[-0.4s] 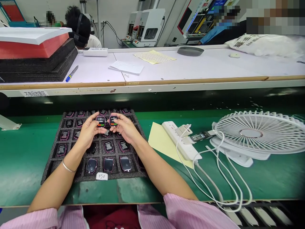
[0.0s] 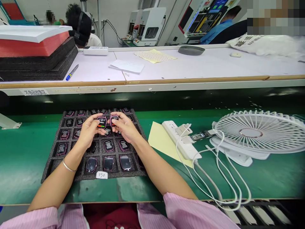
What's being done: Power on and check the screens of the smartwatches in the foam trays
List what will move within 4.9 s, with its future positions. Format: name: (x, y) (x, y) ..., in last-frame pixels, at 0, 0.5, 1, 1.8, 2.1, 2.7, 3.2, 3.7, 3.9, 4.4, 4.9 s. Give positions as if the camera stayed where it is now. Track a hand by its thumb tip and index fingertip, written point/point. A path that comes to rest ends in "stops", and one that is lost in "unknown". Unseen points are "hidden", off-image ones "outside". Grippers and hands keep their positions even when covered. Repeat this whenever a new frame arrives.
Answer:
purple smartwatch body: (102, 122) (99, 123) (52, 170) (57, 167) stops
purple smartwatch body: (114, 120) (110, 121) (79, 168) hidden hidden (79, 165) (79, 165) (79, 165) (79, 165) hidden hidden
purple smartwatch body: (91, 164) (91, 164) (91, 164) (92, 165) (90, 157) (99, 124) stops
purple smartwatch body: (109, 163) (109, 163) (109, 163) (107, 164) (108, 168) (106, 123) (107, 122) (107, 123) (107, 122) (107, 123) (109, 124)
left hand: (101, 121)/(102, 115) (106, 130)/(100, 114) (54, 173)/(55, 163) (94, 166)/(90, 161) (98, 158)/(96, 154) (107, 124)/(102, 117) (105, 124)/(101, 116) (103, 125)/(101, 117) (102, 125)/(100, 118) (103, 126)/(100, 117) (105, 126)/(101, 118)
right hand: (111, 120)/(111, 115) (109, 128)/(108, 112) (78, 175)/(77, 162) (103, 167)/(111, 161) (105, 168)/(108, 166) (108, 121)/(105, 119) (109, 124)/(107, 118) (109, 124)/(106, 119) (109, 125)/(106, 118) (111, 125)/(106, 118) (111, 124)/(110, 119)

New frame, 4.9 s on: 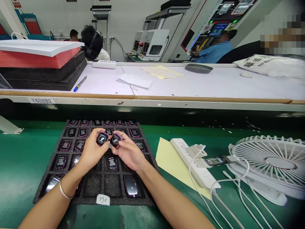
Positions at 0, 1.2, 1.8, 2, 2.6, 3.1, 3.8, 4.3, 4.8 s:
purple smartwatch body: (102, 138) (108, 144) (109, 144) (109, 143) (112, 140) stops
purple smartwatch body: (115, 140) (124, 144) (125, 143) (125, 143) (128, 140) stops
left hand: (110, 141)/(105, 130) (111, 134)/(110, 137) (111, 137)/(111, 136) (110, 136)/(110, 135) (110, 138)/(111, 132) (114, 139)/(113, 131) stops
right hand: (117, 140)/(115, 133) (112, 142)/(110, 141) (114, 140)/(111, 138) (113, 141)/(112, 141) (116, 137)/(116, 138) (116, 137)/(115, 137) stops

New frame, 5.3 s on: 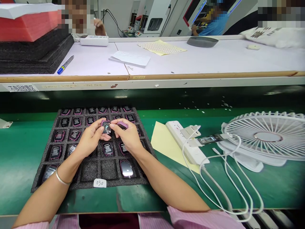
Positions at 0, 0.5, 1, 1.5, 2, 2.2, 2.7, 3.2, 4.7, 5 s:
purple smartwatch body: (106, 127) (107, 128) (107, 128) (107, 127) (106, 128) (101, 125) (96, 124) stops
purple smartwatch body: (122, 125) (123, 124) (123, 124) (123, 124) (123, 124) (116, 124) (107, 124) (108, 124) (107, 126) (107, 126)
left hand: (109, 126)/(107, 119) (108, 126)/(106, 119) (109, 127)/(106, 119) (109, 127)/(107, 120) (108, 127)/(106, 120) (102, 123)/(102, 118) (105, 127)/(100, 116) (102, 127)/(98, 116) stops
right hand: (109, 124)/(111, 123) (111, 123)/(111, 124) (110, 124)/(111, 124) (110, 124)/(111, 124) (110, 124)/(113, 122) (112, 120)/(113, 120) (110, 125)/(105, 119) (111, 125)/(105, 118) (109, 129)/(105, 119) (109, 130)/(104, 120)

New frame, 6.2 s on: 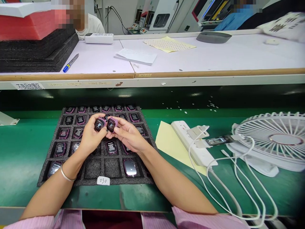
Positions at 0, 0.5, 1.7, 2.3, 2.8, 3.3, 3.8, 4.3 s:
purple smartwatch body: (99, 124) (99, 124) (104, 122) (104, 124) stops
purple smartwatch body: (111, 125) (111, 124) (117, 121) (116, 122) stops
left hand: (106, 128)/(104, 116) (106, 128)/(104, 116) (103, 121)/(103, 111) (105, 125)/(103, 117) (106, 126)/(104, 117) (106, 128)/(104, 117) (105, 122)/(106, 118) (106, 125)/(106, 118)
right hand: (114, 129)/(109, 118) (113, 129)/(108, 119) (116, 122)/(114, 114) (115, 123)/(114, 116) (115, 124)/(114, 116) (114, 128)/(113, 116) (117, 119)/(115, 117) (115, 124)/(115, 117)

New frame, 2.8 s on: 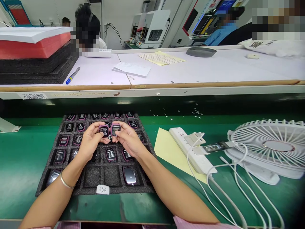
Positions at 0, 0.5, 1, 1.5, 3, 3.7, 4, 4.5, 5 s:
purple smartwatch body: (104, 131) (104, 131) (106, 133) (105, 132) outside (52, 168) (94, 120) (101, 117) (102, 117)
purple smartwatch body: (116, 130) (116, 130) (118, 131) (117, 131) (113, 127) (144, 211) (116, 120) stops
right hand: (114, 132)/(113, 123) (113, 135)/(112, 123) (116, 126)/(114, 125) (114, 131)/(114, 124) (110, 135)/(111, 120) (147, 213)/(115, 147) (120, 119)/(115, 110) (122, 113)/(116, 109) (121, 114)/(115, 111)

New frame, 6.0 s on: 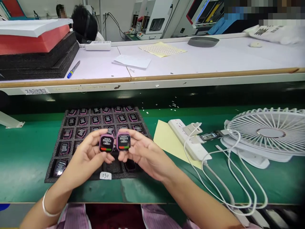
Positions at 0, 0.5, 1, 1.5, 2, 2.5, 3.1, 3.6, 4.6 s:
purple smartwatch body: (107, 143) (109, 156) (107, 155) (108, 158) (108, 152) (103, 49) hidden hidden (112, 139)
purple smartwatch body: (123, 142) (126, 156) (122, 154) (124, 155) (123, 151) (136, 45) hidden hidden (124, 138)
left hand: (111, 151)/(108, 130) (114, 165)/(108, 141) (113, 162)/(107, 143) (109, 158)/(108, 145) (106, 154)/(107, 140) (103, 71)/(102, 11) unknown
right hand: (125, 148)/(118, 131) (129, 165)/(121, 144) (122, 161)/(118, 143) (119, 156)/(118, 146) (121, 154)/(118, 140) (153, 19)/(134, 20) unknown

